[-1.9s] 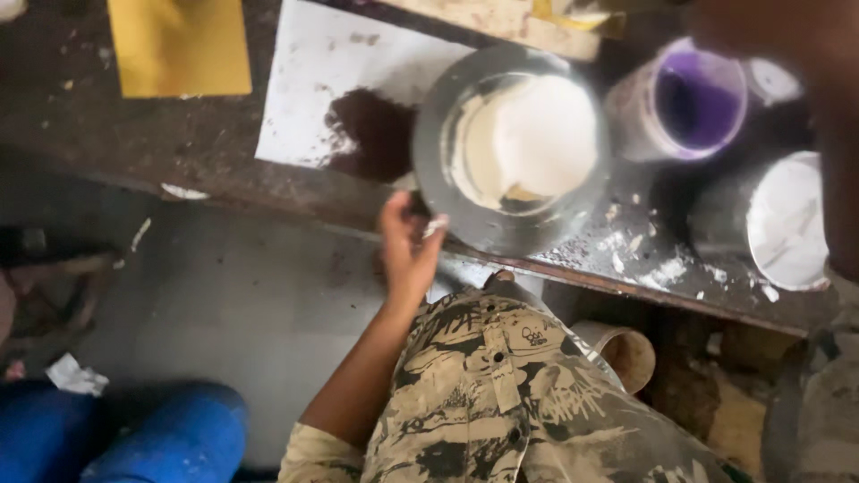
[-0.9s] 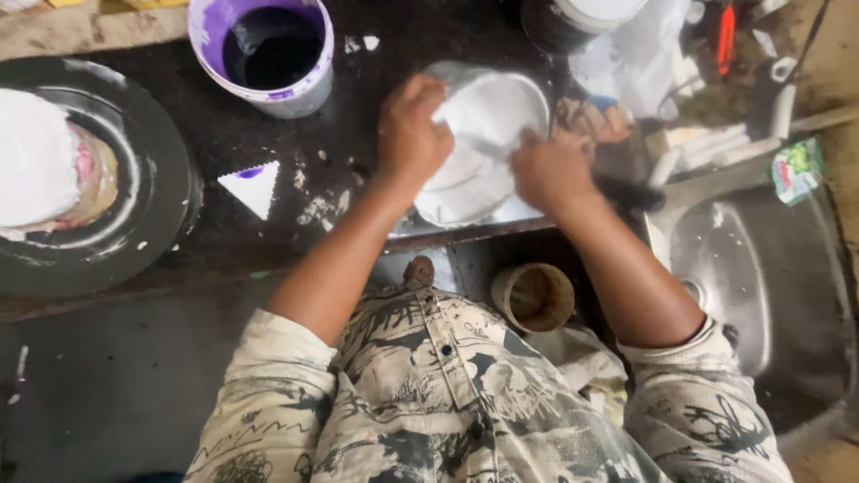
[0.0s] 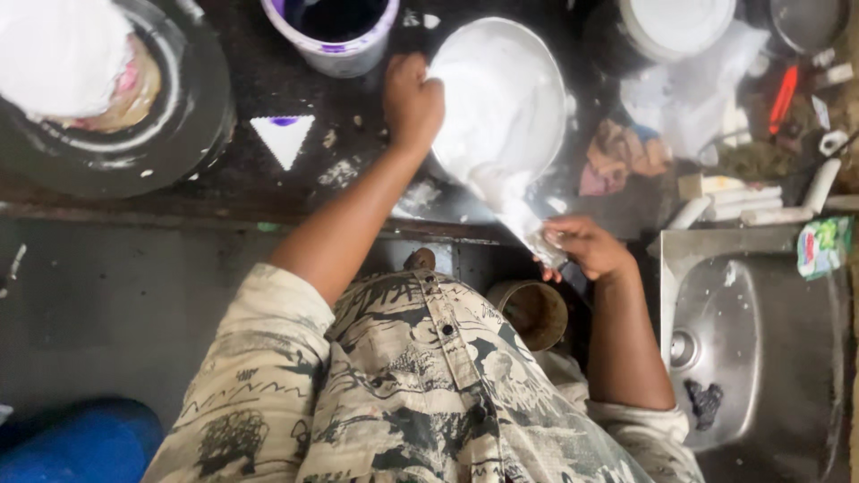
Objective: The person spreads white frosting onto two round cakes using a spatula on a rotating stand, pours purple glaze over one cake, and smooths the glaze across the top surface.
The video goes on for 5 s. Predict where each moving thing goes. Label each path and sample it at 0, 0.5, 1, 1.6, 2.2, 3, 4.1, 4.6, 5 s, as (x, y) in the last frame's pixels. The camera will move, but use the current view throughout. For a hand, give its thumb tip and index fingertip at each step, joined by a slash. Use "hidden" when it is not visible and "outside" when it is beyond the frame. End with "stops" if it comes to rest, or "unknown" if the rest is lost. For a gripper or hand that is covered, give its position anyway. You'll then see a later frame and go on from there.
metal spatula with black handle: (530, 235) (430, 185) (430, 106) (301, 68) (337, 72) (322, 63) (602, 191) (566, 202) (484, 217)
metal pot of white frosting: (494, 105) (545, 195) (545, 195) (545, 195) (545, 195) (545, 195) (545, 195) (465, 164) (439, 141)
grey rotating cake stand: (101, 87) (101, 87) (204, 106) (265, 106) (308, 112) (358, 131) (45, 103) stops
round white frosted cake: (70, 56) (70, 56) (211, 94) (263, 95) (319, 100) (373, 125) (29, 87) stops
left hand: (435, 91)/(436, 76) (302, 227)/(301, 213) (270, 197)/(274, 175) (308, 193)/(308, 162) (289, 174)/(298, 163) (320, 211)/(326, 192) (401, 252)/(410, 211) (464, 116)/(484, 101) (450, 120)/(472, 110)
right hand: (545, 238)/(533, 243) (449, 217)/(440, 200) (431, 126)/(426, 116) (281, 103)/(242, 97) (302, 120)/(275, 128) (300, 95)/(275, 103) (604, 224)/(599, 206) (537, 186)/(545, 175) (478, 211)/(478, 206)

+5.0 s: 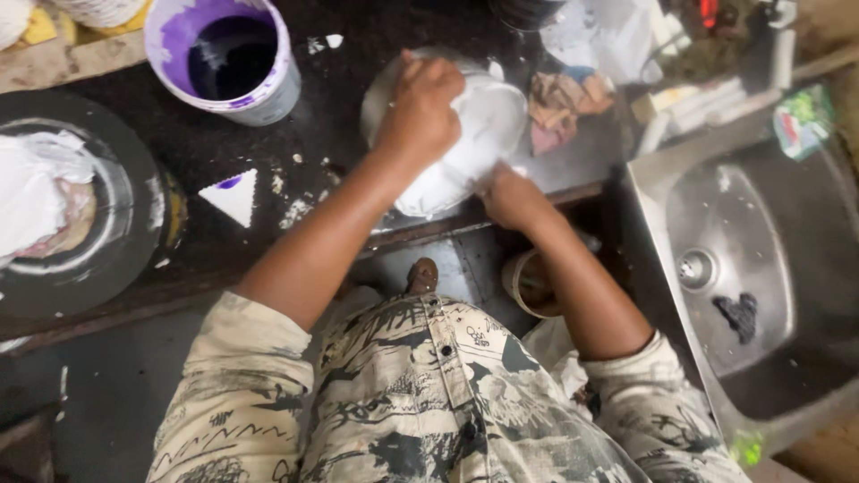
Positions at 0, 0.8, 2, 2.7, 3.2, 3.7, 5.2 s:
metal spatula with black handle: (499, 190) (437, 199) (246, 114) (248, 102) (280, 112) (281, 116) (566, 174)
metal pot of white frosting: (452, 134) (302, 181) (302, 181) (302, 181) (302, 181) (302, 181) (495, 152)
grey rotating cake stand: (40, 205) (40, 205) (306, 138) (307, 144) (303, 149) (305, 151) (85, 206)
round white frosted cake: (27, 197) (27, 197) (322, 130) (318, 132) (312, 139) (312, 141) (60, 200)
left hand: (443, 106)/(462, 89) (349, 191)/(337, 160) (295, 238)/(295, 209) (302, 237)/(303, 212) (294, 233)/(295, 207) (296, 236)/(290, 207) (436, 111)/(437, 94)
right hand: (492, 186)/(490, 181) (445, 205)/(434, 211) (222, 121)/(210, 134) (224, 138)/(223, 136) (268, 137)/(288, 129) (267, 146)/(259, 131) (556, 178)/(555, 168)

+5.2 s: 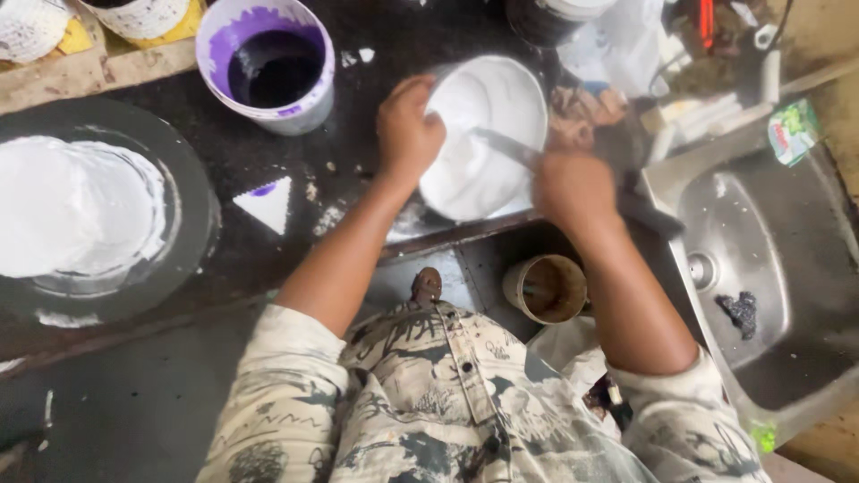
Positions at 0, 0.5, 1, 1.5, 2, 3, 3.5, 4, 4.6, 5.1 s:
metal spatula with black handle: (557, 168) (478, 221) (471, 213) (316, 180) (308, 134) (277, 60) (296, 81) (300, 88) (329, 114) (322, 108)
metal pot of white frosting: (481, 138) (447, 148) (417, 128) (284, 225) stops
grey rotating cake stand: (83, 215) (83, 215) (83, 215) (243, 163) (294, 153) (284, 150) (286, 175) (274, 175) (284, 166) (281, 164)
round white frosted cake: (60, 208) (60, 208) (60, 208) (240, 143) (294, 142) (274, 153) (272, 172) (260, 169) (272, 157) (273, 158)
left hand: (424, 110)/(425, 93) (405, 119)/(411, 114) (377, 160)/(372, 147) (224, 259)/(233, 241) (314, 238)/(311, 217) (306, 226)/(310, 206) (296, 236)/(301, 223) (298, 243)/(303, 223) (292, 237)/(293, 217) (287, 232)/(286, 215)
right hand: (547, 172)/(545, 163) (481, 218)/(474, 215) (489, 223)/(475, 219) (343, 198)/(336, 186) (324, 121)/(262, 128) (290, 163)/(271, 172) (288, 185)/(266, 194) (288, 169)/(268, 176) (297, 180)/(292, 183) (304, 169)/(282, 170)

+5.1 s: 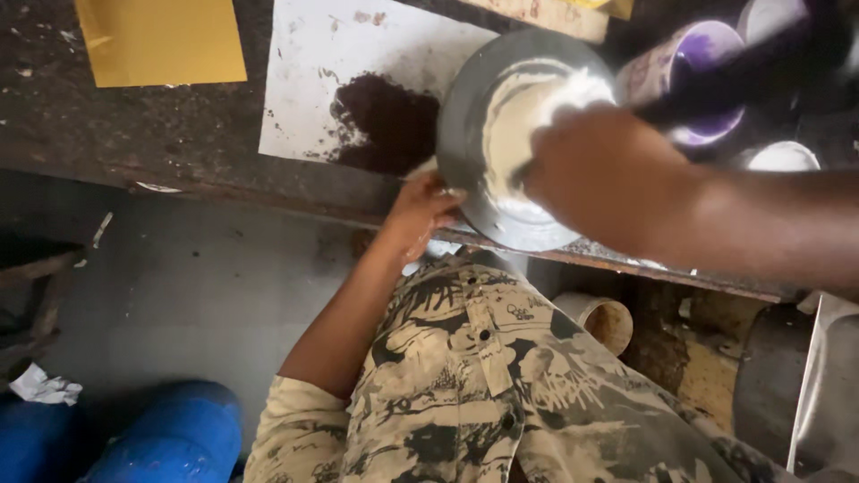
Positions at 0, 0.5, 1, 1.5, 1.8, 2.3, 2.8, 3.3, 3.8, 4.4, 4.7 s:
metal spatula with black handle: (651, 114) (640, 114) (624, 103) (624, 83) (634, 90) (630, 93) (635, 94) (639, 103) (647, 118) (633, 119) (632, 85)
grey rotating cake stand: (533, 141) (528, 142) (524, 141) (519, 140) (520, 142) (515, 141) (517, 146) (517, 146) (525, 160) (520, 144) (519, 143)
round white frosted cake: (537, 134) (527, 135) (518, 136) (512, 134) (513, 138) (511, 135) (511, 138) (511, 141) (522, 152) (519, 134) (515, 140)
right hand: (591, 164)/(551, 152) (589, 161)/(553, 143) (578, 183)/(565, 172) (563, 172)/(561, 165) (557, 156)/(514, 150) (555, 157)/(513, 145) (568, 157)/(535, 136) (568, 160)/(518, 143) (582, 175)/(542, 150) (575, 167)/(546, 164) (574, 165)/(536, 161)

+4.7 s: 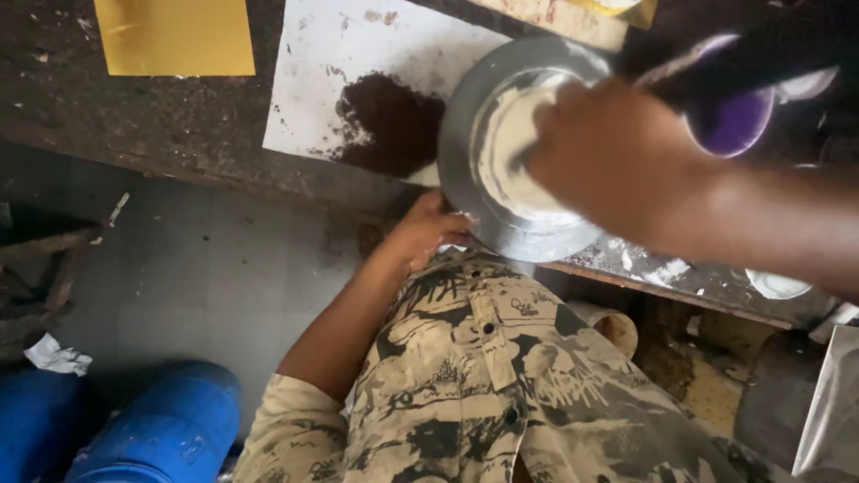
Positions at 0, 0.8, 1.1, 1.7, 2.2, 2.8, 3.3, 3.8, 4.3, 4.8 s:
metal spatula with black handle: (658, 94) (651, 87) (656, 82) (648, 124) (655, 125) (648, 119) (665, 48) (665, 82) (644, 22) (629, 28)
grey rotating cake stand: (534, 148) (530, 145) (532, 146) (528, 141) (533, 140) (534, 137) (535, 143) (524, 129) (530, 125) (539, 131)
round white frosted cake: (530, 145) (528, 141) (526, 142) (531, 135) (545, 135) (544, 133) (537, 147) (526, 126) (535, 128) (547, 128)
left hand: (472, 212)/(473, 190) (464, 208)/(464, 185) (472, 220)/(467, 201) (434, 153)/(445, 135) (439, 178)/(453, 168) (446, 189)/(455, 171) (460, 192)/(462, 173) (459, 192)/(460, 167) (466, 182)/(467, 160) (492, 208)/(496, 187)
right hand: (595, 173)/(555, 167) (597, 181)/(567, 163) (595, 167)/(545, 145) (578, 205)/(563, 204) (582, 203)/(577, 210) (595, 203)/(600, 203) (601, 135)/(562, 122) (572, 149)/(515, 134) (581, 116)/(508, 109) (577, 100)/(527, 98)

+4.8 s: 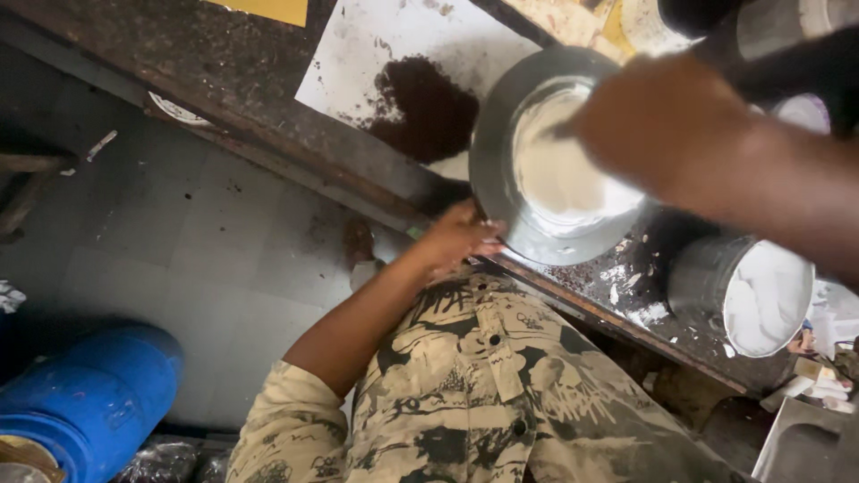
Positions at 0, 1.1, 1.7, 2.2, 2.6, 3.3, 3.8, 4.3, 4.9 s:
metal spatula with black handle: (678, 74) (702, 150) (711, 159) (822, 252) (705, 353) (558, 329) (491, 181) (495, 214) outside
grey rotating cake stand: (561, 156) (559, 155) (558, 155) (530, 161) (484, 129) (381, 2) stops
round white frosted cake: (570, 154) (567, 148) (572, 150) (549, 159) (493, 126) outside outside outside hidden
white triangular icing scraper: hidden hidden hidden hidden (458, 114) (458, 114) (458, 114) (458, 114) (347, 130)
left hand: (503, 222)/(507, 203) (397, 143)/(468, 143) (406, 144)/(472, 151) (433, 178)/(432, 161) (362, 123)/(361, 125) (451, 174)/(442, 133) (448, 178)/(442, 130) (434, 197)/(440, 181) (339, 149)/(320, 107)
right hand: (617, 131)/(566, 122) (635, 209)/(580, 202) (641, 221)/(587, 211) (797, 306)/(801, 266) (679, 355)/(700, 354) (562, 318)/(560, 304) (485, 178)/(497, 151) (496, 215)/(496, 184) outside

